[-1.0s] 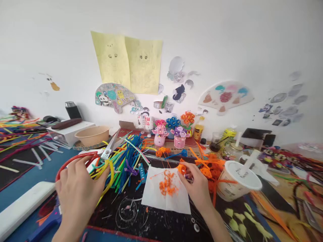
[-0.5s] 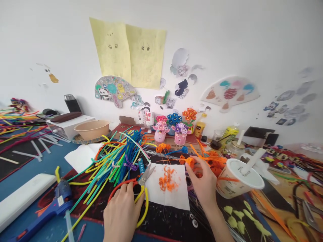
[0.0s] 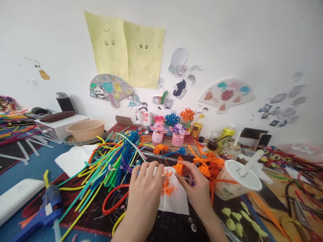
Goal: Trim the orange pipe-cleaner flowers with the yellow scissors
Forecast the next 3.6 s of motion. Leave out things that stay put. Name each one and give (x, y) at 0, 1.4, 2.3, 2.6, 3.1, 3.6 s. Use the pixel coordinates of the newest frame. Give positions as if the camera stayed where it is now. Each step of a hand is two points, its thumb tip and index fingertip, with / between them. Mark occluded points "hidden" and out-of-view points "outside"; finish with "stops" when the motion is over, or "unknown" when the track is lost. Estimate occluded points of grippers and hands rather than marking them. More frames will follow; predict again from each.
orange pipe-cleaner flower: (180, 168) (182, 164) (181, 164) (175, 168) (171, 166) (150, 147)
left hand: (161, 175)/(164, 170) (177, 177)/(178, 188) (179, 179)/(180, 190) (175, 179)/(175, 174) (173, 173)/(172, 181) (153, 153)/(154, 155)
right hand: (177, 173)/(178, 165) (179, 170)/(177, 172) (177, 172)/(176, 176) (172, 177)/(177, 180) (168, 182)/(169, 185) (188, 173)/(188, 176)

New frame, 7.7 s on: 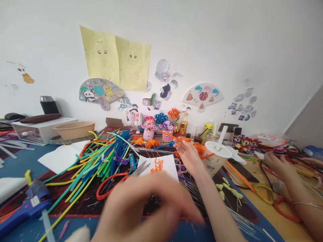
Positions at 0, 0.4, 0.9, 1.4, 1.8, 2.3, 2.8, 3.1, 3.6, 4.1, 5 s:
yellow and red handled scissors: (129, 175) (129, 175) (129, 175) (129, 175) (129, 175) (129, 175) (129, 175) (129, 175) (133, 173) (128, 180) (151, 155)
orange pipe-cleaner flower: (183, 141) (172, 147) (163, 149) (164, 149) (167, 147) (165, 150) (159, 158) (159, 158) (169, 148) (168, 151) (170, 149)
left hand: (162, 189)/(167, 184) (164, 138)/(162, 148) (160, 140)/(161, 144) (161, 141)/(160, 143) (158, 141)/(160, 147) (156, 143)/(161, 145) (155, 139)/(156, 148) (155, 139)/(157, 146) (143, 170)/(139, 166) (119, 188)/(126, 179) (154, 157)/(148, 155)
right hand: (182, 141)/(180, 139) (169, 153)/(167, 149) (161, 153)/(160, 146) (168, 148)/(165, 144) (170, 148)/(170, 142) (166, 155)/(167, 147) (163, 156)/(159, 152) (161, 161)/(158, 154) (170, 149)/(172, 144) (169, 152)/(168, 146) (172, 150)/(173, 146)

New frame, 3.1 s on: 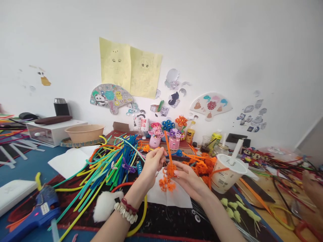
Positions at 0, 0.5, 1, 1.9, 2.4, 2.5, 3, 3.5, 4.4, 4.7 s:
yellow and red handled scissors: (135, 186) (142, 183) (138, 189) (163, 165) (168, 168) (169, 170) (169, 172) (169, 173) stops
orange pipe-cleaner flower: (171, 169) (181, 158) (179, 161) (183, 159) (187, 157) (188, 158) (187, 161) (185, 161) (182, 164) (184, 167)
left hand: (167, 148)/(168, 155) (153, 180)/(149, 175) (130, 199)/(135, 189) (167, 168)/(159, 164) (173, 176)/(164, 164) (173, 180)/(166, 167) (176, 181)/(168, 174) (173, 176)/(165, 178) (170, 175)/(166, 181) (173, 178)/(167, 182)
right hand: (174, 172)/(170, 164) (183, 159)/(183, 154) (181, 163)/(179, 156) (185, 161)/(185, 156) (187, 160)/(188, 155) (188, 161)/(190, 156) (185, 165)/(188, 159) (184, 165)/(185, 160) (179, 168)/(180, 161) (187, 161)/(184, 159)

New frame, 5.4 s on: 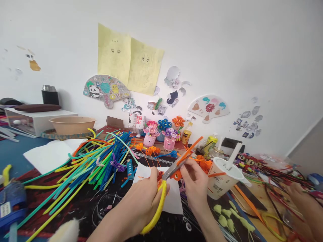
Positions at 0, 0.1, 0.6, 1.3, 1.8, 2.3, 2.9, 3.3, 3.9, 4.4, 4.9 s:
orange pipe-cleaner flower: (176, 173) (176, 173) (174, 175) (175, 177) (174, 177) (172, 178) (172, 181) (173, 180) (177, 181) (174, 181) (171, 183)
left hand: (166, 182)/(160, 188) (166, 183)/(161, 190) (165, 182)/(160, 188) (167, 183)/(161, 190) (166, 181)/(161, 188) (166, 181)/(161, 187) (168, 182)/(162, 189) (168, 183)/(164, 188) (172, 187)/(167, 193) (170, 185)/(166, 191) (168, 184)/(163, 193)
right hand: (181, 165)/(179, 166) (181, 165)/(179, 166) (178, 166)/(177, 171) (181, 164)/(178, 169) (180, 165)/(175, 167) (178, 166)/(175, 171) (182, 164)/(178, 167) (183, 165)/(180, 169) (185, 166)/(182, 168) (182, 166)/(180, 171) (179, 166)/(176, 171)

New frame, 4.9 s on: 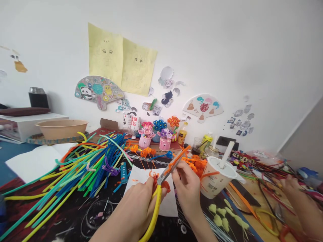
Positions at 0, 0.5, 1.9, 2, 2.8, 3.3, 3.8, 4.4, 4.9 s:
orange pipe-cleaner flower: (165, 186) (167, 190) (167, 194) (166, 193) (166, 191) (168, 193) stops
right hand: (173, 168)/(170, 173) (178, 164)/(175, 169) (175, 168)/(173, 174) (175, 169)/(173, 174) (177, 168)/(173, 170) (176, 169)/(173, 174) (175, 170)/(172, 174) (174, 169)/(171, 175) (178, 166)/(175, 170)

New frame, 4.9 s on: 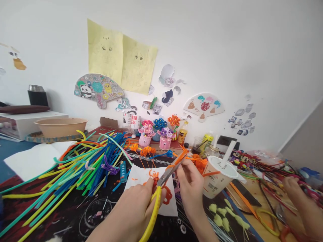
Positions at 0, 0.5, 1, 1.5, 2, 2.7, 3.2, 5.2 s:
orange pipe-cleaner flower: (167, 194) (167, 193) (166, 194) (166, 188) (170, 190) (167, 189) (166, 190) (175, 165)
right hand: (178, 165)/(175, 169) (178, 167)/(174, 170) (176, 168)/(173, 171) (178, 169)/(176, 171) (185, 167)/(182, 170) (182, 167)/(179, 171) (179, 167)/(176, 171) (178, 166)/(174, 172)

